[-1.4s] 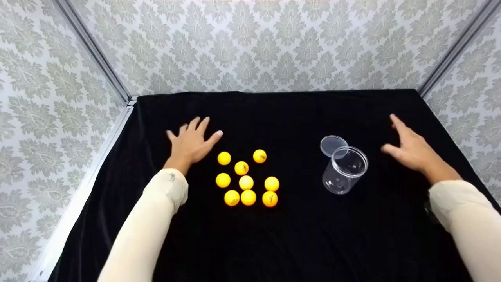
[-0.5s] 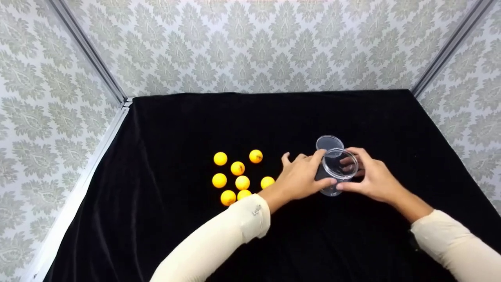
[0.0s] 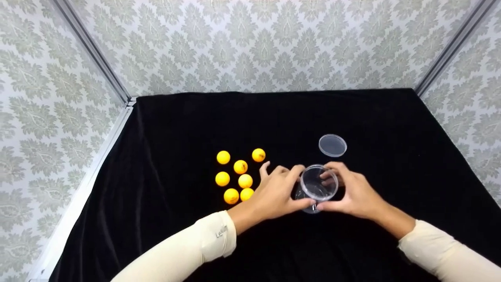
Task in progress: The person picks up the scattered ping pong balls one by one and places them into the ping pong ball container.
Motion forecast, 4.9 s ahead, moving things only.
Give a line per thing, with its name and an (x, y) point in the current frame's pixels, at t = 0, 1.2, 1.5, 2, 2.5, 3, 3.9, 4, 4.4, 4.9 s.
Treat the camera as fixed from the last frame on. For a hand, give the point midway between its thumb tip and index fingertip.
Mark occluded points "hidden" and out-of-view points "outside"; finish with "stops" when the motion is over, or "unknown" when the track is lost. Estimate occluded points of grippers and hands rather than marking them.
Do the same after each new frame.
orange ping pong ball: hidden (268, 197) (267, 197) (272, 187) (287, 170) (316, 174) (311, 205) stops
left hand: (306, 184) (266, 197) (266, 195) (269, 185) (286, 167) (312, 171) (305, 171) (302, 170) (286, 170) (272, 170)

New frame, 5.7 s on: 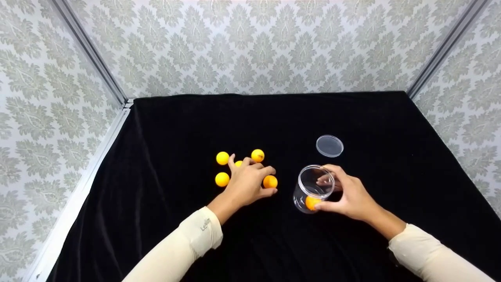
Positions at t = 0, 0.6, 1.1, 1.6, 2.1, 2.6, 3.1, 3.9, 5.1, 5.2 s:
orange ping pong ball: (270, 183) (270, 184) (275, 179) (287, 169) (304, 169) (314, 172) (315, 172) (304, 188) stops
left hand: (271, 180) (268, 181) (273, 176) (284, 167) (300, 167) (311, 170) (311, 171) (303, 168) (242, 195) (242, 194)

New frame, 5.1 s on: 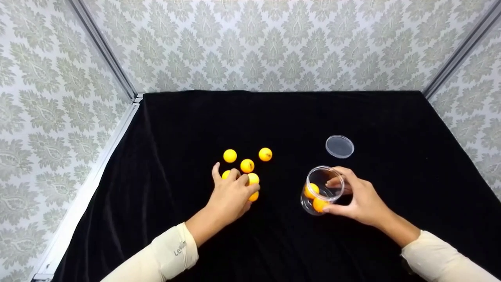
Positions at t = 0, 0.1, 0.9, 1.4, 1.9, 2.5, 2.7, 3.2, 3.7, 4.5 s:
orange ping pong ball: (252, 194) (252, 194) (256, 191) (275, 183) (299, 173) (318, 177) (320, 174) (325, 175) (326, 174) (325, 188)
left hand: (249, 193) (248, 193) (252, 189) (271, 182) (296, 171) (314, 175) (316, 172) (321, 173) (322, 171) (287, 165)

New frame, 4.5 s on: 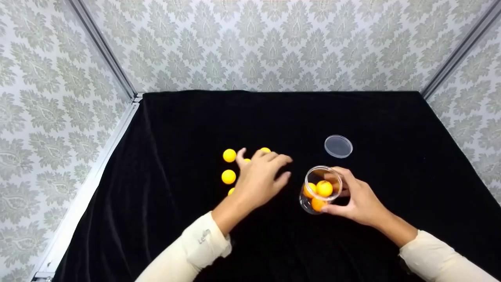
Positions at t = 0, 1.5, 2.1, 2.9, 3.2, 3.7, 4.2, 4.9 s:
orange ping pong ball: (233, 193) (235, 195) (240, 191) (271, 177) (291, 174) (316, 174) stops
left hand: (285, 165) (232, 193) (237, 189) (267, 175) (288, 172) (313, 173) (319, 175) (317, 175)

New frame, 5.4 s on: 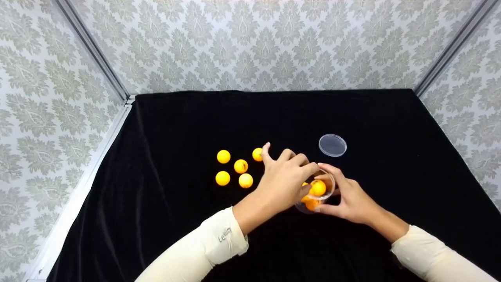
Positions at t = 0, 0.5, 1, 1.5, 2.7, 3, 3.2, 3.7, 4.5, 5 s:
pale orange ping pong ball: (246, 181) (246, 181) (246, 181) (246, 181) (247, 181) (250, 181) (255, 181) (272, 179) (305, 171) (311, 173)
left hand: (308, 176) (302, 170) (272, 157) (252, 170) (244, 180) (247, 180) (254, 179) (270, 177) (301, 170) (307, 172)

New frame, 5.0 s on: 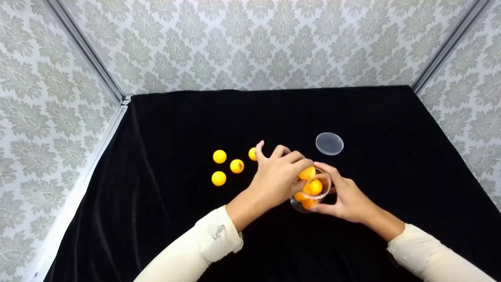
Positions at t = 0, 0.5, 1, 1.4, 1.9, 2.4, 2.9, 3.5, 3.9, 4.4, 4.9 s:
orange ping pong ball: (254, 154) (254, 154) (254, 154) (254, 154) (254, 154) (254, 154) (256, 154) (256, 155) (255, 155) (261, 154) (278, 157)
left hand: (303, 171) (303, 171) (301, 170) (287, 157) (263, 147) (257, 148) (257, 149) (254, 152) (254, 152) (259, 151) (276, 155)

